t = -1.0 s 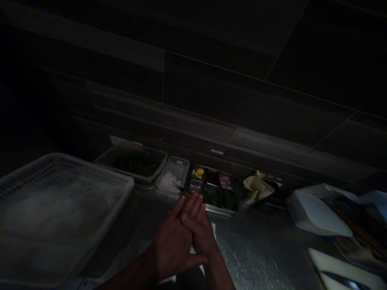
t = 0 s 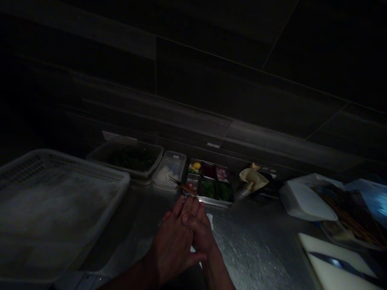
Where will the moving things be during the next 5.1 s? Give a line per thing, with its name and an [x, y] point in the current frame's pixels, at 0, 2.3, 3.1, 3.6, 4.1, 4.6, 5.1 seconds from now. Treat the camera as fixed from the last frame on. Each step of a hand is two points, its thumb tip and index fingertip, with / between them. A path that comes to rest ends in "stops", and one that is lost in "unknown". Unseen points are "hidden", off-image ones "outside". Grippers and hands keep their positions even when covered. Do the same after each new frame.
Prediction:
right hand: [185, 219]/[185, 209] [200, 219]/[193, 209] [202, 211]/[200, 212] [202, 210]/[203, 215] [215, 201]/[213, 209] [210, 205]/[203, 197] [210, 203]/[203, 200]

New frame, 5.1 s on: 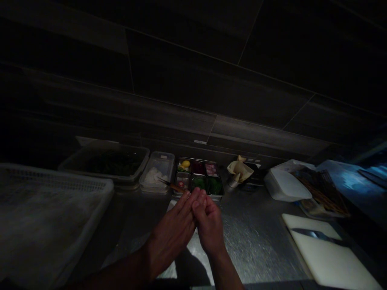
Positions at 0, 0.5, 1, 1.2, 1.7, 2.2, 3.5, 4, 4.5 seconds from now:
right hand: [195, 200]/[189, 197] [192, 202]/[189, 200] [195, 200]/[190, 197] [188, 206]/[190, 197] [187, 208]/[189, 196] [186, 209]/[188, 196] unknown

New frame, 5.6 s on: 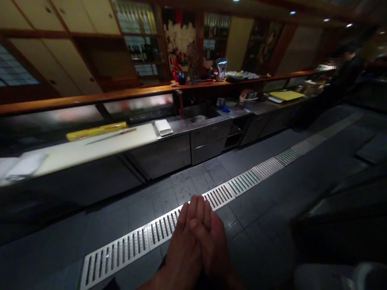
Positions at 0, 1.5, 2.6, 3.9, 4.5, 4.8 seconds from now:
left hand: [209, 228]/[210, 206] [212, 237]/[213, 214] [208, 247]/[213, 221] stops
right hand: [192, 220]/[194, 206] [195, 229]/[195, 225] [194, 231]/[199, 230] [194, 229]/[196, 222] [194, 236]/[197, 229] [193, 233]/[196, 227]

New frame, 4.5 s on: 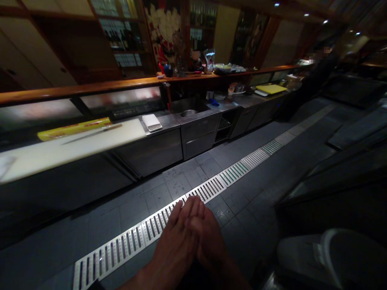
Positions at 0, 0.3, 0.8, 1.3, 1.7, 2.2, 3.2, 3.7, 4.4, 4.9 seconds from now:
left hand: [202, 231]/[205, 207] [201, 231]/[205, 207] [203, 231]/[204, 208] [202, 229]/[205, 207] [201, 226]/[205, 204] [203, 229]/[204, 206] [201, 229]/[205, 206] [200, 229]/[204, 206] [183, 239]/[205, 228] [187, 240]/[205, 232]
right hand: [187, 224]/[190, 218] [186, 221]/[189, 215] [186, 218]/[189, 213] [186, 218]/[190, 213] [186, 218]/[189, 213] [185, 218]/[189, 212] [185, 217]/[187, 209] [185, 227]/[189, 217] [187, 219]/[186, 217] [194, 218]/[185, 216]

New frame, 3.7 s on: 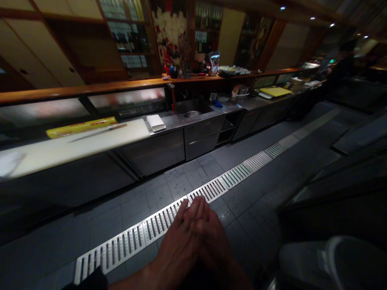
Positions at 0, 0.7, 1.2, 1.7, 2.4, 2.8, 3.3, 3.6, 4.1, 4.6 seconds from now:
left hand: [205, 230]/[209, 207] [187, 239]/[209, 229] [191, 241]/[208, 233] [192, 240]/[208, 232] [191, 243]/[209, 236] [195, 247]/[207, 240] [193, 245]/[210, 239] [190, 245]/[202, 237] [198, 246]/[210, 239] [193, 242]/[203, 235]
right hand: [190, 227]/[193, 218] [192, 219]/[191, 217] [199, 219]/[190, 216] [193, 218]/[190, 218] [195, 221]/[191, 221] [185, 216]/[196, 229] [195, 225]/[193, 224] [184, 228]/[192, 222] [199, 222]/[191, 218] [185, 223]/[192, 220]

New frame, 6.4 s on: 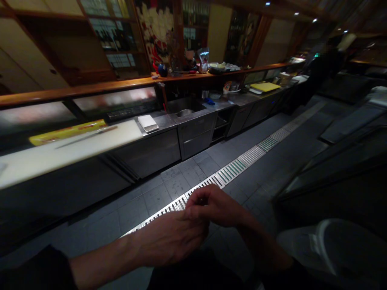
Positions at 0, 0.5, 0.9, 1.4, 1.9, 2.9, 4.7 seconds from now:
left hand: [196, 240]/[202, 234] [197, 244]/[205, 234] [198, 247]/[206, 239] [197, 248]/[203, 240] [193, 242]/[194, 238] [198, 252]/[208, 241] unknown
right hand: [187, 215]/[188, 215] [192, 212]/[189, 207] [191, 204]/[193, 212] [189, 211]/[190, 217] [182, 217]/[184, 220] [197, 213]/[185, 216] [199, 203]/[194, 200]

